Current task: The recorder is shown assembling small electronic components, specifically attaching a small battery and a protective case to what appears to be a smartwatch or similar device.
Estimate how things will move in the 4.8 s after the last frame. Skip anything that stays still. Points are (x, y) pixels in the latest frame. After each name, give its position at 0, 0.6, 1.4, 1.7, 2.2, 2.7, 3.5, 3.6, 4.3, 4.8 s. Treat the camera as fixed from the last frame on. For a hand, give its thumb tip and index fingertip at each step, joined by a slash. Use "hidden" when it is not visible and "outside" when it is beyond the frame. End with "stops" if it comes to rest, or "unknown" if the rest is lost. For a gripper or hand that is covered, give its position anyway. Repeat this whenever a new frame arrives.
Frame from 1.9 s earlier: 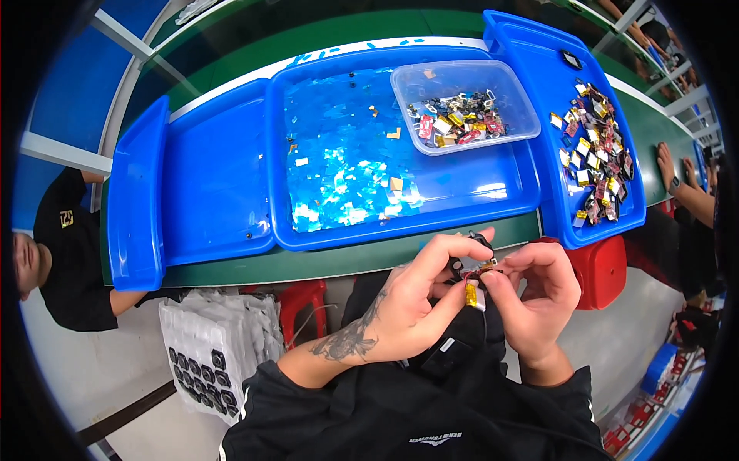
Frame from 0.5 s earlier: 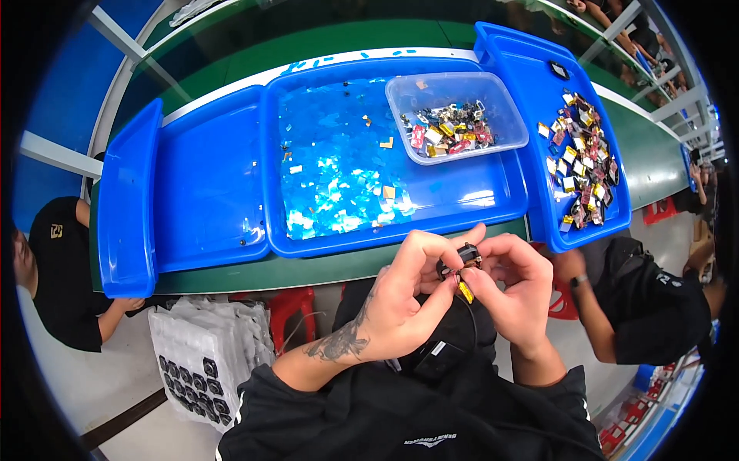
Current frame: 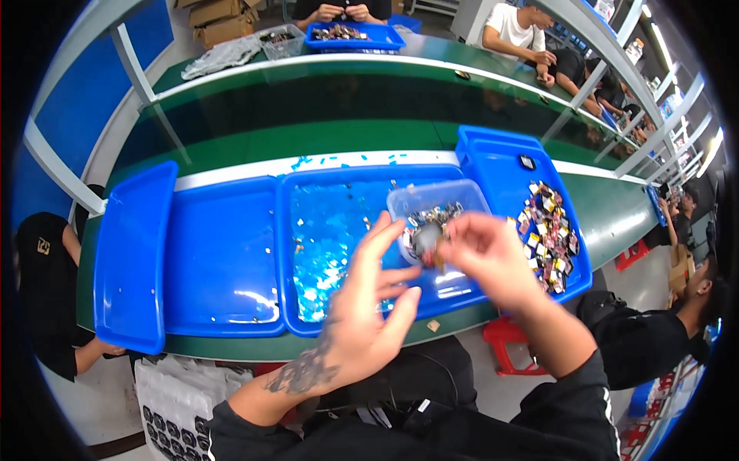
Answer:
black watch case assembly with yellow battery: (428, 242) (381, 125) (451, 113) stops
red circuit board with battery: hidden hidden hidden hidden (574, 259) (520, 288) (485, 246) (575, 131) hidden hidden
right hand: (439, 248)/(441, 242) (388, 133)/(403, 132) (539, 235)/(534, 221) (523, 241)/(527, 234) (585, 258)/(587, 252) (542, 277)/(536, 273) (486, 256)/(474, 246) (574, 145)/(560, 131) (535, 107)/(533, 105) (522, 228)/(530, 218)

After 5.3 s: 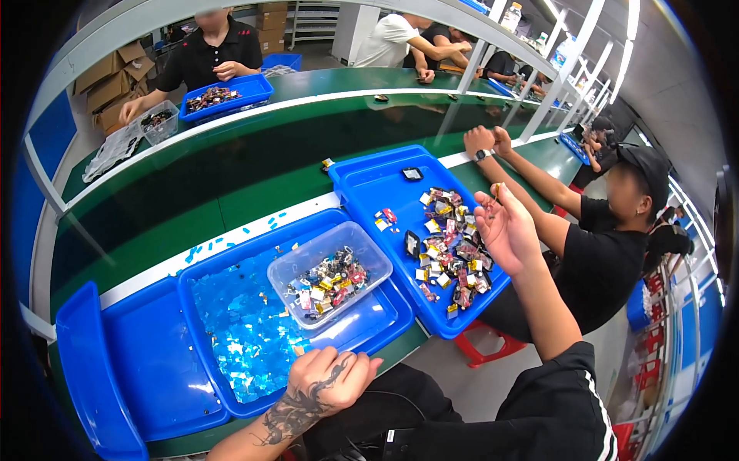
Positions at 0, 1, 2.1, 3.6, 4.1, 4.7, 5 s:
red circuit board with battery and wired connector: (387, 218) (387, 218) (387, 215) (364, 344) stops
left hand: (374, 363)/(359, 362) (375, 362)/(358, 375) (381, 365)/(361, 373) (351, 329)/(370, 340) (349, 327)/(368, 334) (355, 333)/(368, 337) (355, 332)/(367, 336)
right hand: (507, 185)/(495, 189) outside (401, 221)/(390, 206) (391, 338)/(377, 300) (389, 333)/(378, 302) (388, 333)/(376, 310) (387, 335)/(375, 311)

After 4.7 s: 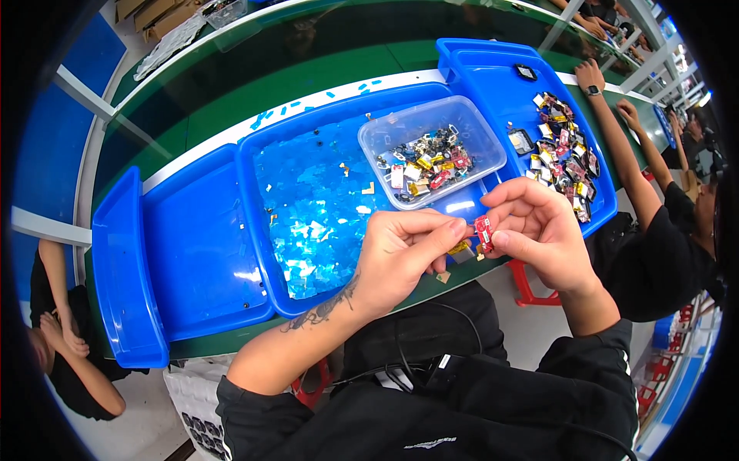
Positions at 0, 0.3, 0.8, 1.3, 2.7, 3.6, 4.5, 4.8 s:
red circuit board with battery and wired connector: (479, 236) (479, 234) (481, 232) (477, 248) (462, 274) (461, 260) (467, 260) (450, 251)
black watch case with tan patch: (520, 142) (520, 142) (520, 142) (520, 142) (523, 146) (460, 214) (517, 122) (514, 131)
black watch case with grey screen: (525, 73) (525, 73) (525, 73) (525, 73) (525, 73) (525, 73) (525, 73) (515, 87)
left hand: (456, 225)/(466, 235) (456, 224)/(466, 234) (457, 225)/(466, 232) (468, 241)/(469, 241) (468, 255)/(472, 253) (457, 251)/(468, 238) (460, 245)/(471, 243) (452, 223)/(462, 226)
right hand: (497, 234)/(486, 202) (495, 235)/(485, 204) (495, 248)/(489, 204) (484, 266)/(478, 226) (524, 141)/(524, 130) (467, 223)/(480, 212) (525, 118)/(526, 116) (515, 72)/(527, 68)

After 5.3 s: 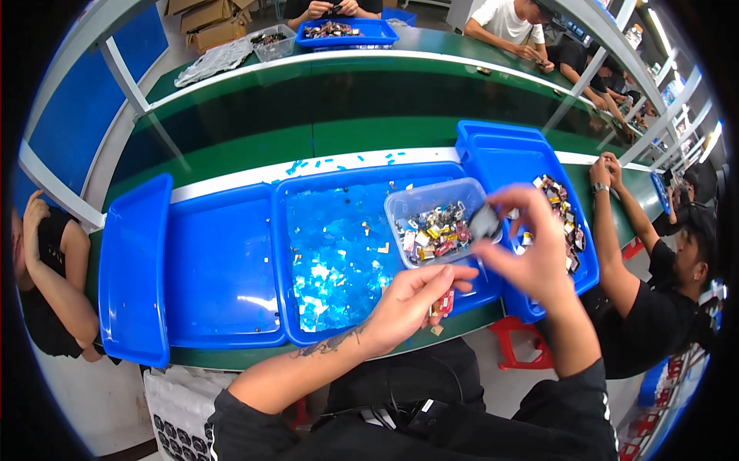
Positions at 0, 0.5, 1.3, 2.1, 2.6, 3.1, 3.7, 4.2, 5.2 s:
red circuit board with battery and wired connector: (442, 304) (455, 313) (452, 322) (452, 324) (451, 322) (443, 321) stops
black watch case with grey screen: (484, 224) (464, 282) (469, 290) (463, 302) (461, 299) (461, 298) (455, 304) (454, 304) (458, 300)
left hand: (449, 264)/(469, 280) (434, 268)/(469, 286) (457, 277)/(473, 307) (461, 279)/(464, 316) (459, 273)/(465, 310) (452, 266)/(469, 306) (448, 269)/(444, 313) (454, 271)/(446, 308) (453, 265)/(445, 306)
right hand: (476, 242)/(499, 201) (455, 318)/(486, 281) (485, 304)/(484, 288) (475, 306)/(474, 292) (475, 307)/(476, 295) (484, 298)/(485, 290) (474, 308)/(477, 302) (468, 307)/(475, 300) (472, 301)/(471, 294)

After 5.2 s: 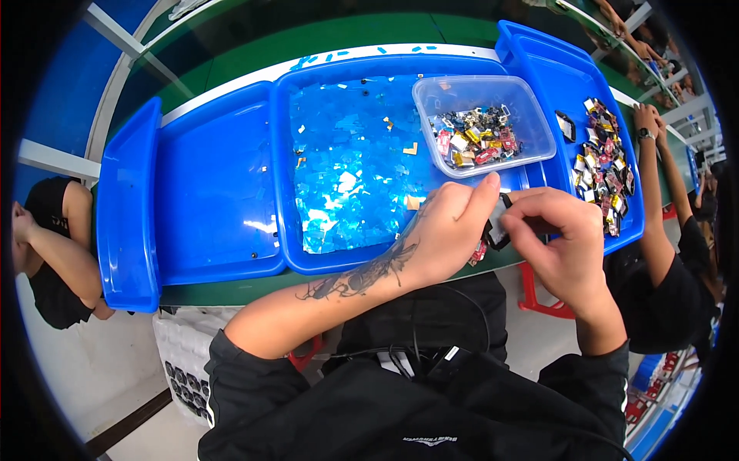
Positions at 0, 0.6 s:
right hand: (514, 225)/(515, 217) (531, 224)/(529, 210)

